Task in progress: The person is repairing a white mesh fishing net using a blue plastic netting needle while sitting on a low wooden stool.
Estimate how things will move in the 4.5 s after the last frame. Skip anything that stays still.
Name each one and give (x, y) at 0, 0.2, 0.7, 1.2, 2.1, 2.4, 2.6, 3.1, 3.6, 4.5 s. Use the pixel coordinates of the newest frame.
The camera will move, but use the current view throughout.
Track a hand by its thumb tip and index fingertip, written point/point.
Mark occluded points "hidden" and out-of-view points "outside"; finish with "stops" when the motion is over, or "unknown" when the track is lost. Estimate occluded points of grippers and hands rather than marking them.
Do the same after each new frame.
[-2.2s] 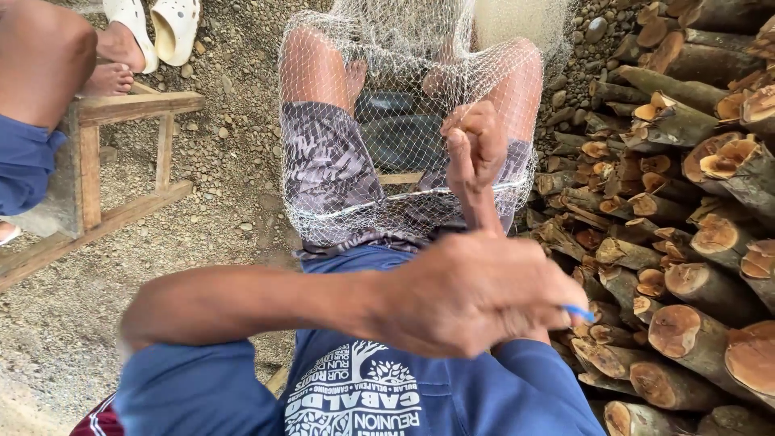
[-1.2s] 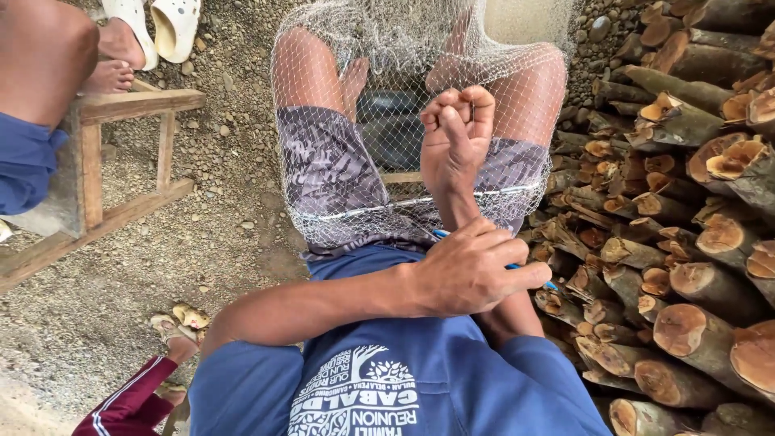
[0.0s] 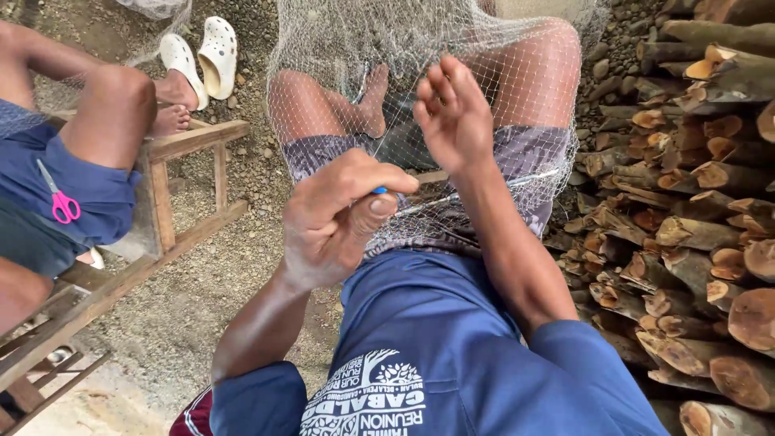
blue plastic netting needle: (380, 190) (357, 185) (415, 136) (427, 120) (443, 80) (396, 139) (397, 152) (416, 117) (398, 104) (466, 164)
white mesh fishing net: (418, 115) (396, 126) (396, 158) (408, 165) (371, 118) (375, 113) (384, 115) (419, 140) (420, 147) (404, 136)
left hand: (387, 205)/(410, 186) (363, 200)/(386, 178) (412, 147)/(421, 129) (440, 124)/(440, 111) (450, 84)/(455, 67) (427, 130)/(436, 123) (430, 150)/(434, 144) (409, 118)/(426, 81) (436, 102)/(441, 90) (485, 190)/(486, 182)
right hand: (460, 66)/(449, 58) (474, 55)/(491, 35) (568, 104)/(576, 99) (477, 241)/(464, 240) (499, 93)/(476, 89) (508, 65)/(444, 47) (475, 74)/(473, 89) (500, 96)/(492, 106) (483, 98)/(477, 100) (479, 110)/(470, 114)

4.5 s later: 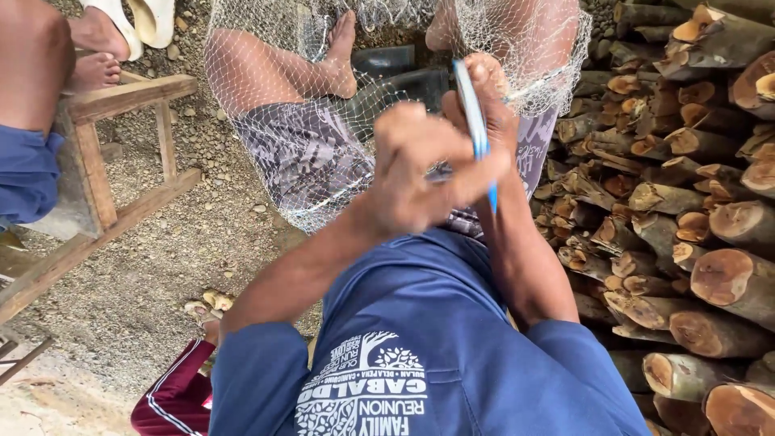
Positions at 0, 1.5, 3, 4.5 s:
blue plastic netting needle: (476, 131) (542, 180) (313, 128) (405, 181)
white mesh fishing net: (394, 97) (378, 104) (392, 109) (382, 119)
left hand: (495, 161)/(501, 152) (504, 152)/(524, 142) (308, 129)/(338, 117) (414, 163)/(421, 150)
right hand: (478, 69)/(467, 73) (494, 75)/(487, 108) (440, 84)/(441, 90) (427, 104)/(432, 110)

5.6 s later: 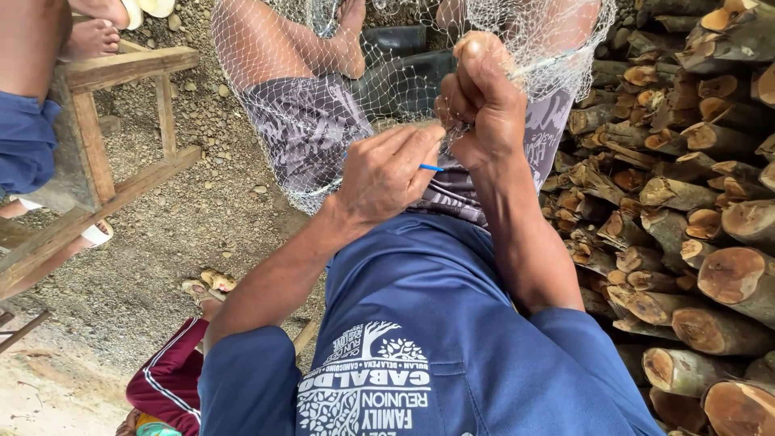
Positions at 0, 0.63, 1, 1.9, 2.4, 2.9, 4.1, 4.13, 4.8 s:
blue plastic netting needle: (426, 167) (432, 182) (439, 188) (401, 192) (394, 190) (431, 175) (461, 54) (464, 54) (388, 48)
white mesh fishing net: (406, 97) (405, 99) (405, 96) (410, 96) (415, 100) (426, 99) (413, 91) (412, 91) (425, 105)
left hand: (436, 143)/(443, 130) (435, 154)/(446, 142) (434, 157)/(447, 147) (420, 164)/(434, 155) (423, 168)/(433, 157) (436, 180)/(445, 132) (490, 77)/(494, 32) (497, 76)/(503, 34) (435, 39)/(449, 45)
right hand: (469, 48)/(469, 68) (477, 56)/(472, 81) (472, 59)/(469, 85) (483, 63)/(472, 83) (478, 79)/(469, 88) (500, 67)/(488, 68) (467, 71)/(471, 94) (469, 69)/(470, 92) (464, 62)/(463, 71)

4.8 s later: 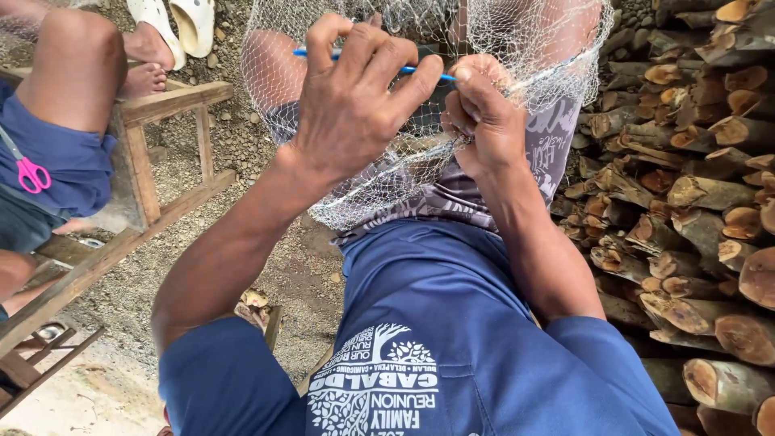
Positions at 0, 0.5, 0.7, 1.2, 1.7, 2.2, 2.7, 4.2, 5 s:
blue plastic netting needle: (378, 64) (401, 118) (389, 119) (431, 255) (470, 225) (466, 232) (458, 214) (369, 127) (363, 80)
white mesh fishing net: (424, 115) (423, 95) (421, 96) (412, 109) (409, 112) (415, 113) (411, 105) (393, 109) (389, 114)
left hand: (420, 53)/(434, 58) (440, 124)/(456, 126) (432, 127)/(439, 139) (455, 276)/(466, 274) (467, 228)/(478, 223) (461, 237)/(475, 229) (458, 222)/(471, 215) (359, 134)/(368, 126) (340, 81)/(359, 66)
right hand: (457, 73)/(458, 81) (457, 83)/(457, 89) (454, 93)/(453, 98) (453, 97)/(452, 101) (453, 108)/(449, 112) (502, 81)/(478, 79) (526, 52)/(510, 63) (507, 52)/(499, 59) (483, 69)/(483, 86)

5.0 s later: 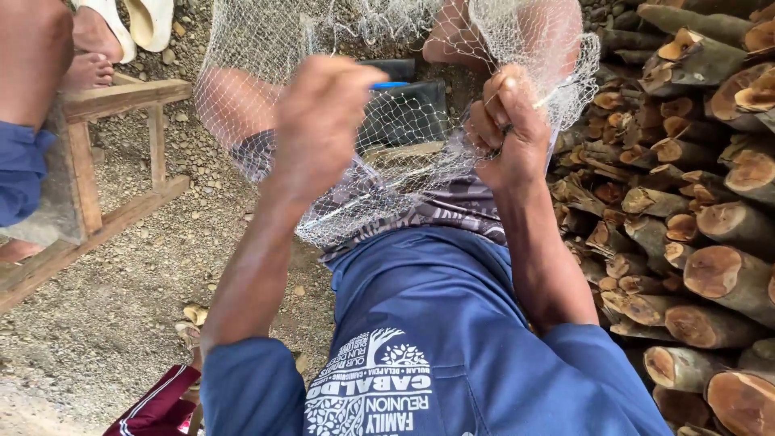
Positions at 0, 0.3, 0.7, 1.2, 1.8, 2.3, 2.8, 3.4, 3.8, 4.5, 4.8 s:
blue plastic netting needle: (383, 86) (469, 73) (457, 84) (439, 128) (447, 190) (423, 153) (326, 190) (354, 205) (293, 124) (306, 108) (326, 148)
white mesh fishing net: (406, 121) (434, 128) (432, 143) (410, 105) (400, 116) (398, 103) (405, 120) (401, 124) (398, 122) (397, 122) (400, 130)
left hand: (358, 86)/(380, 72) (454, 75)/(462, 60) (457, 93)/(461, 71) (440, 150)/(453, 134) (453, 171)/(453, 160) (423, 154)/(415, 110) (338, 204)/(356, 188) (383, 204)/(392, 187) (328, 101)/(335, 110) (337, 96)/(344, 102) (353, 142)/(359, 149)
right hand: (502, 83)/(499, 99) (507, 86)/(500, 100) (500, 91)/(489, 102) (479, 102)/(473, 108) (476, 102)/(471, 101) (473, 96)/(468, 97) (459, 98)/(458, 108) (460, 104)/(459, 108) (466, 98)/(462, 105) (491, 123)/(480, 120) (484, 145)/(480, 136)

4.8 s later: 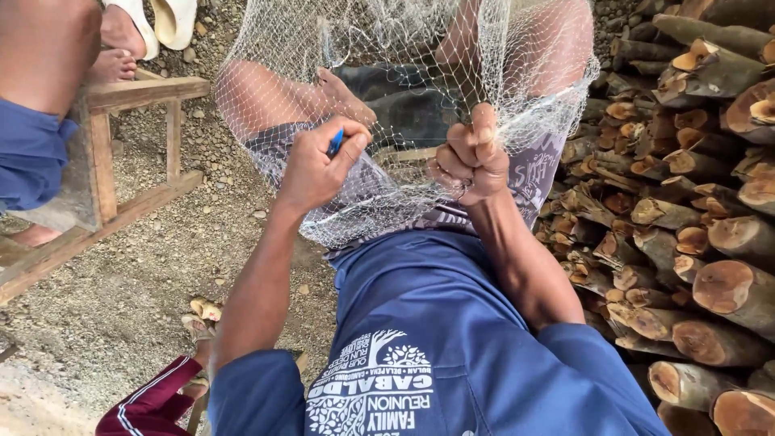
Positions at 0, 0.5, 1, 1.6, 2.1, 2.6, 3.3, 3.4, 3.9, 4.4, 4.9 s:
blue plastic netting needle: (335, 143) (312, 137) (296, 171) (306, 156) (392, 262) (408, 259) (425, 270) (427, 268) (426, 263) (402, 145) (454, 94)
white mesh fishing net: (409, 127) (409, 128) (406, 129) (405, 128) (407, 126) (408, 128) (407, 123) (406, 123) (405, 125) (418, 125) (410, 109)
left hand: (362, 138)/(369, 145) (343, 129)/(353, 133) (334, 154)/(346, 161) (347, 155)/(358, 159) (411, 238)/(425, 232) (418, 236)/(429, 233) (428, 245)/(441, 232) (428, 244)/(441, 230) (425, 240)/(435, 228) (393, 151)/(410, 120) (446, 100)/(455, 85)
right hand: (492, 145)/(489, 136) (486, 149)/(481, 138) (461, 152)/(463, 143) (444, 167)/(445, 155) (465, 147)/(463, 140) (468, 150)/(465, 144) (452, 143)/(458, 137) (450, 144)/(456, 138) (461, 147)/(464, 139) (472, 116)/(474, 112) (471, 106)/(460, 112)

